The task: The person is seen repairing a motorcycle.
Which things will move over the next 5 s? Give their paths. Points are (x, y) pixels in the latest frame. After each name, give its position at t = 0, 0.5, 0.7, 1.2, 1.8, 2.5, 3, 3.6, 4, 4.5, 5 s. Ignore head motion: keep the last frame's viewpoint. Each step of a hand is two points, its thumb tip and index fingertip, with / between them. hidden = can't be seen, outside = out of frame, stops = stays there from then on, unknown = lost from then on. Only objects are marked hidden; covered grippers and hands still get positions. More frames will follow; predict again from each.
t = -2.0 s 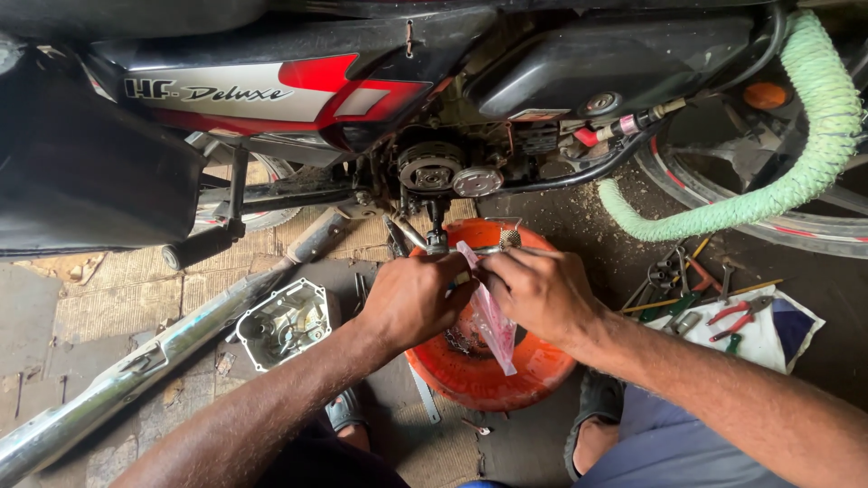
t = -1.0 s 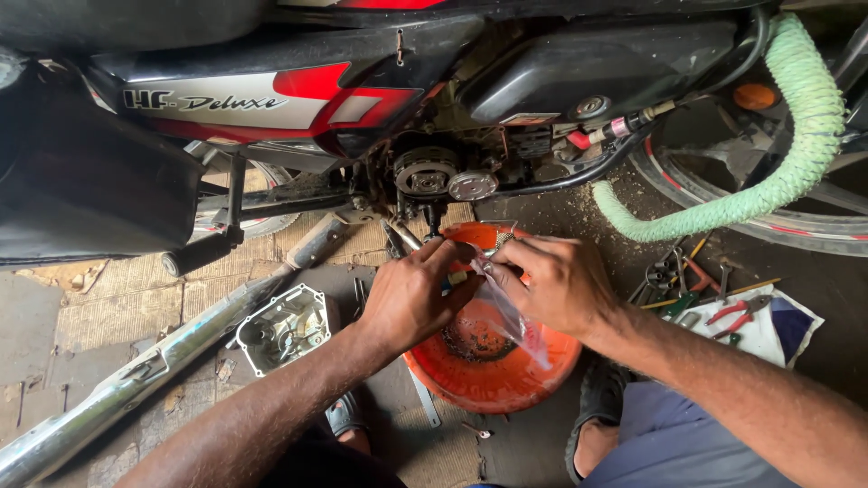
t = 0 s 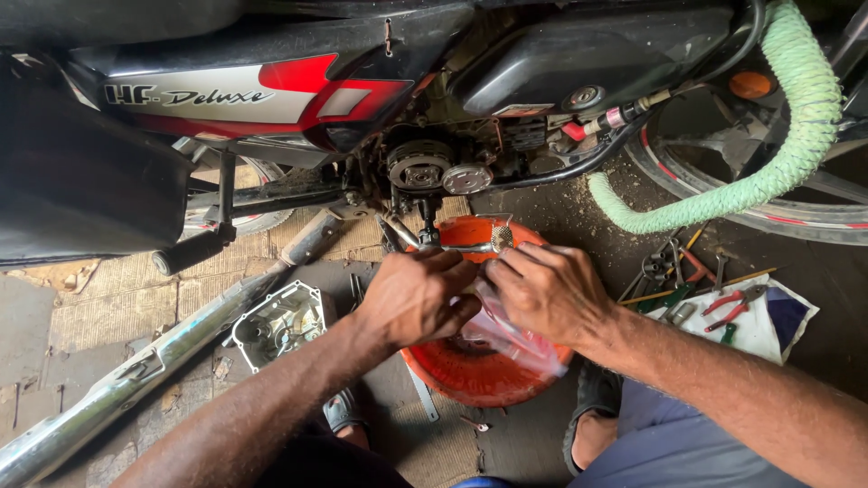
clear plastic bag: (510, 333) (525, 277) (518, 287) (502, 313) (517, 323) (511, 315) (480, 277) (510, 284) (486, 289) (479, 237) (467, 213)
pink gasket: (510, 336) (528, 286) (520, 291) (504, 317) (517, 326) (513, 317) (482, 282) (513, 287) (489, 290) (476, 237) (439, 207)
blue and silver sealant tube: (428, 280) (416, 281) (440, 283) (462, 278) (457, 295) (452, 317) (392, 267) hidden hidden hidden (288, 229)
left hand: (472, 303)/(463, 281) (437, 279)/(433, 271) (472, 278)/(456, 258) (469, 281)/(471, 259) (473, 294)/(472, 271) (457, 312)/(456, 291) (409, 266)/(410, 259) (403, 292)/(469, 284) (438, 300)/(466, 285) (401, 238)/(400, 224) (342, 216)/(340, 205)
right hand: (498, 283)/(504, 277) (534, 237)/(538, 235) (510, 251)/(517, 243) (501, 279)/(497, 265) (509, 274)/(511, 267) (519, 245)/(511, 240) (536, 220)/(533, 218) (533, 232)/(529, 234) (526, 242)/(521, 243) (577, 263)/(523, 244) (557, 235)/(546, 232)

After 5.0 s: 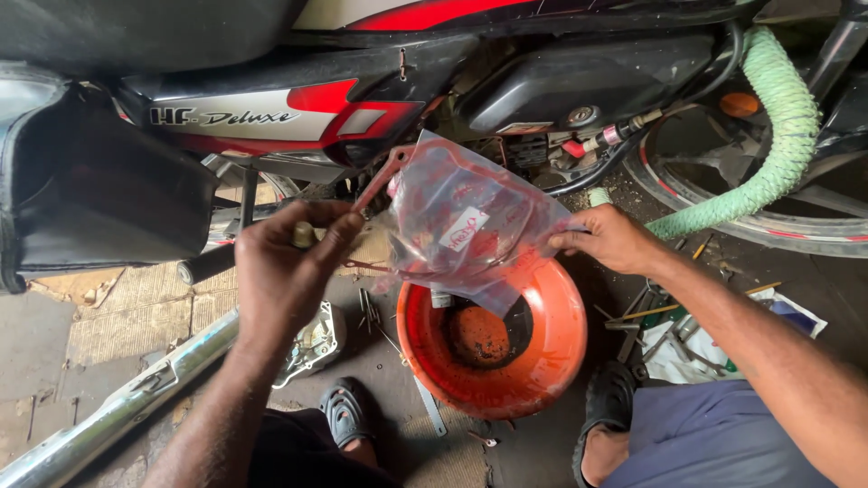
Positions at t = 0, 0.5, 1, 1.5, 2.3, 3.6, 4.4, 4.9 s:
clear plastic bag: (468, 224) (498, 246) (576, 294) hidden hidden hidden hidden hidden
pink gasket: (441, 217) (439, 232) (407, 236) (445, 266) (509, 270) (520, 267) (514, 255) (535, 264)
blue and silver sealant tube: (304, 237) (304, 244) (278, 226) (358, 246) (388, 237) hidden (487, 253) (478, 251)
left hand: (353, 224)/(351, 215) (349, 240)/(343, 233) (327, 218)/(323, 211) (395, 242)/(388, 230) (410, 227)/(404, 214) (489, 265)/(510, 204) (500, 272)/(500, 215) (491, 272)/(496, 249)
right hand: (554, 241)/(543, 240) (597, 252)/(589, 250) (669, 302)/(661, 304) (806, 378)/(798, 364) (532, 247)/(525, 202) (521, 246)/(513, 241) (511, 257)/(504, 240) (521, 254)/(512, 233)

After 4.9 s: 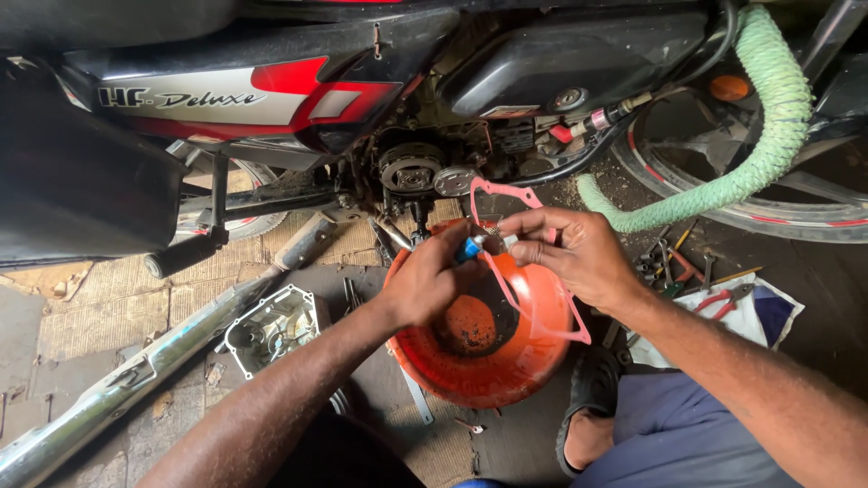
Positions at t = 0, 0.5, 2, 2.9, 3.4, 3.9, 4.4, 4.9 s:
pink gasket: (529, 260) (540, 289) (567, 300) hidden hidden hidden (493, 367) (481, 354)
blue and silver sealant tube: (471, 248) (476, 254) (468, 258) (450, 281) (455, 284) (464, 294) stops
left hand: (484, 270)/(489, 245) (500, 266)/(493, 246) (472, 268)/(472, 251) (442, 295)/(434, 242) (453, 307)/(446, 266) (462, 317)/(460, 277) (458, 318)/(457, 283) (461, 326)/(460, 290)
right hand: (515, 250)/(505, 229) (514, 251)/(500, 230) (539, 261)/(517, 247) (456, 320)/(463, 315) (458, 325)/(464, 312) (477, 330)/(470, 326) (469, 331)/(458, 324) (472, 329)/(455, 308)

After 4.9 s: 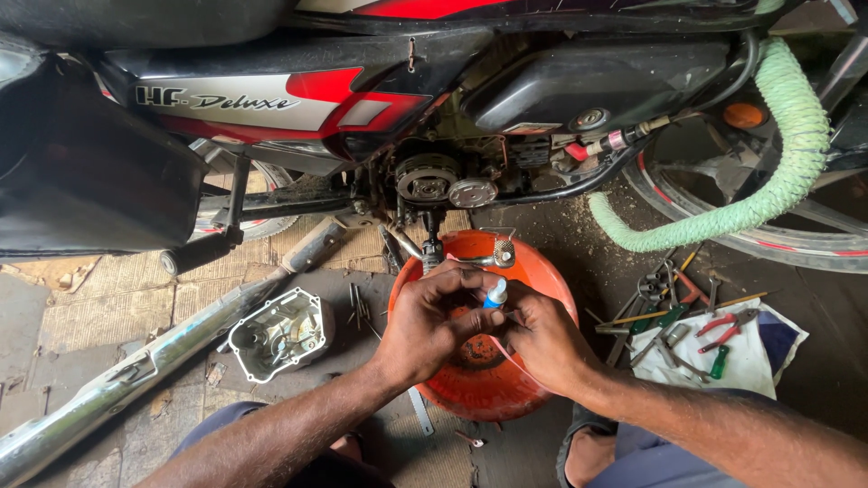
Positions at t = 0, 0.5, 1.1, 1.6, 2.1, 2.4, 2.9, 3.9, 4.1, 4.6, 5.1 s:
pink gasket: (507, 352) (487, 305) (486, 323) (498, 339) (485, 302) (490, 298) (490, 300) (482, 315) (479, 323) (475, 314) (484, 299)
blue and silver sealant tube: (494, 298) (498, 304) (497, 304) (477, 279) hidden hidden hidden hidden hidden hidden hidden
left hand: (497, 321)/(497, 287) (499, 326)/(506, 296) (498, 327)/(504, 296) (473, 300)/(477, 258) (467, 282)/(455, 274) (482, 296)/(471, 272) (478, 296)/(475, 280) (468, 307)/(463, 296) (459, 305)/(464, 293) (463, 303)/(449, 289) (455, 291)/(458, 277)
right hand: (499, 327)/(483, 306) (499, 324)/(483, 296) (507, 322)/(486, 302) (495, 324)/(482, 299) (512, 288)/(501, 264) (514, 284)/(507, 269) (515, 288)/(509, 276) (497, 312)/(498, 291) (506, 304)/(506, 291) (509, 315)/(505, 268) (505, 302)/(497, 272)

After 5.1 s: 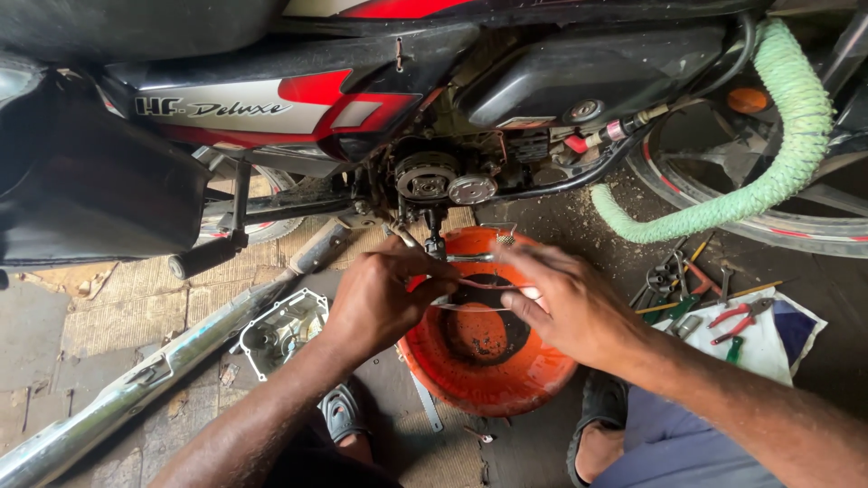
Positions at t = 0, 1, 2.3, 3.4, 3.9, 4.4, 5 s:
pink gasket: (481, 294) (480, 324) (482, 324) (470, 321) (478, 317) (467, 337) (485, 305)
left hand: (452, 286)/(454, 273) (463, 302)/(460, 284) (469, 308)/(462, 295) (459, 277)/(438, 282) (451, 303)/(453, 286) (464, 306)/(467, 290) (412, 283)/(414, 202)
right hand: (503, 297)/(495, 266) (497, 291)/(510, 294) (493, 301)/(504, 291) (518, 298)/(502, 273) (518, 282)/(513, 276) (496, 322)/(497, 276) (509, 289)/(492, 256)

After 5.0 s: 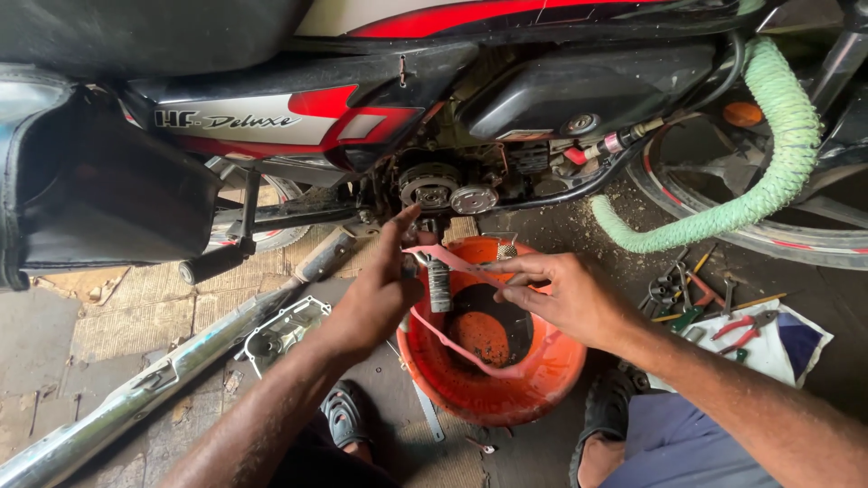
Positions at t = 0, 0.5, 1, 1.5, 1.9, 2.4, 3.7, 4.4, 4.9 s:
pink gasket: (486, 309) (498, 332) (497, 323) (494, 307) (493, 301) (483, 319) (464, 290) (410, 270) (392, 281)
blue and silver sealant tube: hidden (444, 265) (444, 259) (461, 280) (471, 272) (493, 275) (526, 271) (506, 292) (501, 302)
left hand: (414, 287)/(417, 209) (457, 284)/(424, 188) (450, 278)/(435, 195) (456, 304)/(442, 201) (473, 293)/(425, 187) (492, 291)/(442, 209) (393, 272)/(417, 202) (411, 292)/(421, 198) (452, 326)/(446, 214)
right hand: (509, 293)/(493, 261) (499, 294)/(485, 279) (499, 295)/(487, 280) (504, 287)/(491, 273) (502, 288)/(488, 275) (486, 311)/(486, 284) (515, 292)/(497, 284) (496, 312)/(483, 310) (494, 330)/(485, 330)

